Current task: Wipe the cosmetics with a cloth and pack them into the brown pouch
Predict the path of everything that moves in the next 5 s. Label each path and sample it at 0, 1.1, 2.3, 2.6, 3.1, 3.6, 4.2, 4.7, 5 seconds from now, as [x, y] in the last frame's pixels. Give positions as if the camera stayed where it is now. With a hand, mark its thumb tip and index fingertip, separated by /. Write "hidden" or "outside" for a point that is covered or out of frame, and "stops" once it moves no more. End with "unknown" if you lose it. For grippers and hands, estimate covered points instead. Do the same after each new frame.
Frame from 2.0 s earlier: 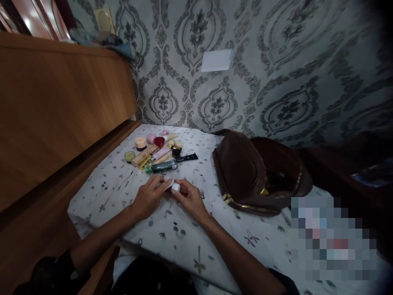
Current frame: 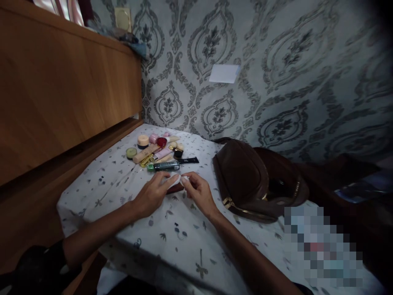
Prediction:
dark red bottle with white cap: [176, 186] [179, 182] [181, 183] [186, 186] [178, 186] [237, 190] [301, 173] [298, 176] [292, 186]
small white cloth: [174, 180] [166, 181] [168, 175] [182, 178] hidden hidden hidden hidden hidden
left hand: [164, 187]/[179, 176] [156, 187]/[171, 179] [166, 186]/[176, 177] [180, 198]/[190, 180] [176, 192]/[176, 180] [234, 203]/[233, 194] [258, 207]/[270, 200] [246, 208]/[269, 201] [244, 211]/[265, 208]
right hand: [181, 178]/[181, 180] [186, 181]/[186, 180] [186, 183]/[188, 184] [185, 186]/[187, 187] [189, 186]/[190, 185] [258, 190]/[251, 181] [313, 158]/[314, 167] [302, 161]/[306, 170] [290, 175]/[301, 181]

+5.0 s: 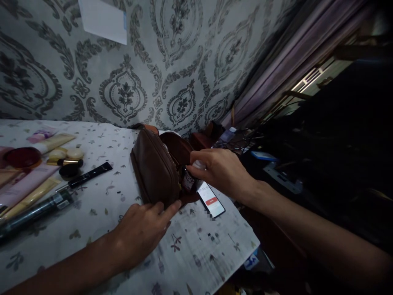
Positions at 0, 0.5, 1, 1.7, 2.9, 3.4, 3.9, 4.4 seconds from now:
left hand: [162, 220]/[178, 203] [157, 220]/[178, 201] stops
right hand: [189, 167]/[196, 170] [194, 175]/[197, 180] [196, 179]/[198, 187] [186, 178]/[189, 187] unknown

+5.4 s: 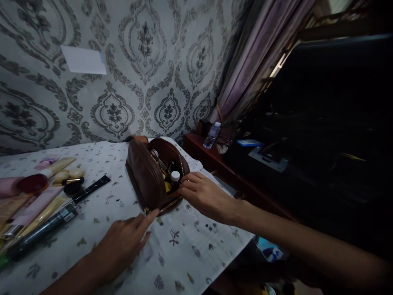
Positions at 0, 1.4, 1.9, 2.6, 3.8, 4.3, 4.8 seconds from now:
pink tube with silver cap: [37, 206] [37, 206] [37, 206] [37, 206] [71, 210] [101, 227] [84, 245]
long beige tube: [9, 213] [9, 213] outside outside outside stops
clear green bottle: [40, 232] [40, 232] [40, 232] [40, 232] hidden [45, 239] [27, 215]
left hand: [143, 229]/[157, 211] outside outside outside [35, 271]/[33, 267] [59, 255]/[68, 245] [20, 240]/[17, 231]
right hand: [182, 194]/[178, 197] [63, 206]/[62, 204] [46, 231]/[42, 230] [42, 252]/[34, 258] [24, 244]/[40, 238] [77, 239]/[83, 229] [56, 276]/[55, 246]

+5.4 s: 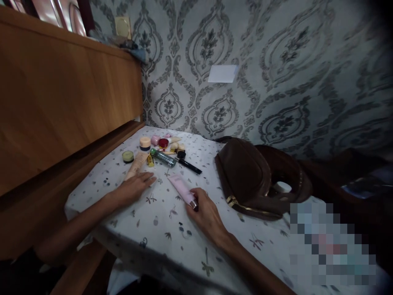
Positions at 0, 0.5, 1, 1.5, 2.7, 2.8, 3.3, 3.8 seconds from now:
small white cloth: hidden [185, 193] [166, 180] [175, 183] [187, 193] [180, 186] [163, 172] [172, 179]
pink tube with silver cap: [183, 190] [184, 198] [174, 191] [178, 196] [173, 186] [177, 190] [178, 189] [182, 190]
left hand: [139, 186]/[156, 180] [175, 192]/[187, 189] [161, 181]/[170, 179] [170, 184]/[180, 180] [176, 202]/[189, 195] [172, 194]/[183, 188] [161, 175]/[167, 169] [168, 180]/[175, 175]
right hand: [188, 204]/[187, 193] [183, 203]/[186, 191] [185, 203]/[190, 182] [185, 202]/[187, 200] [188, 201]/[189, 201] [188, 200]/[189, 200] [189, 197]/[189, 194] [192, 192]/[189, 196]

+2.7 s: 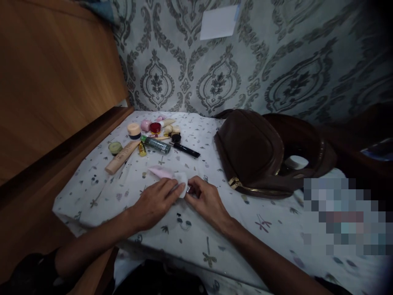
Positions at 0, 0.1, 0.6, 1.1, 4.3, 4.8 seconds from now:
small white cloth: [182, 183] [174, 175] [153, 162] [165, 168] stops
pink tube with silver cap: [168, 175] [173, 179] [174, 177] [178, 178] stops
left hand: [171, 194]/[184, 185] [165, 185]/[177, 177] [150, 166]/[157, 158] [161, 170]/[168, 163] stops
right hand: [185, 190]/[186, 190] [184, 190]/[185, 189] [185, 186]/[185, 182] [187, 180]/[186, 185] unknown

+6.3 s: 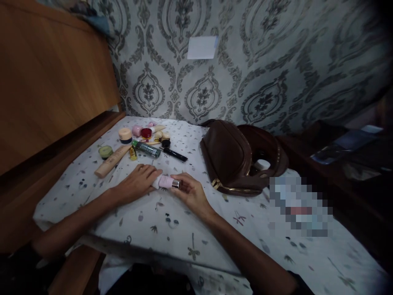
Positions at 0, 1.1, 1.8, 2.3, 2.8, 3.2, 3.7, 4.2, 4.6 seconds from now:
small white cloth: [157, 181] [173, 177] [244, 166] hidden hidden hidden hidden hidden hidden
pink tube with silver cap: [166, 182] [200, 187] [229, 219] [336, 207] [380, 163] [268, 125] [237, 131] [237, 143] [232, 132]
left hand: [157, 186]/[162, 173] [182, 185]/[181, 173] [259, 155]/[237, 168] [232, 148]/[245, 145] [224, 151]/[239, 145] [220, 152]/[237, 145] [223, 151]/[241, 146] stops
right hand: [169, 189]/[169, 178] [221, 199]/[217, 190] [241, 255]/[221, 218] [353, 220]/[312, 201] [369, 165]/[340, 165] [266, 130]/[264, 125] [239, 141]/[237, 137] [243, 137]/[240, 137] [240, 122]/[235, 123]

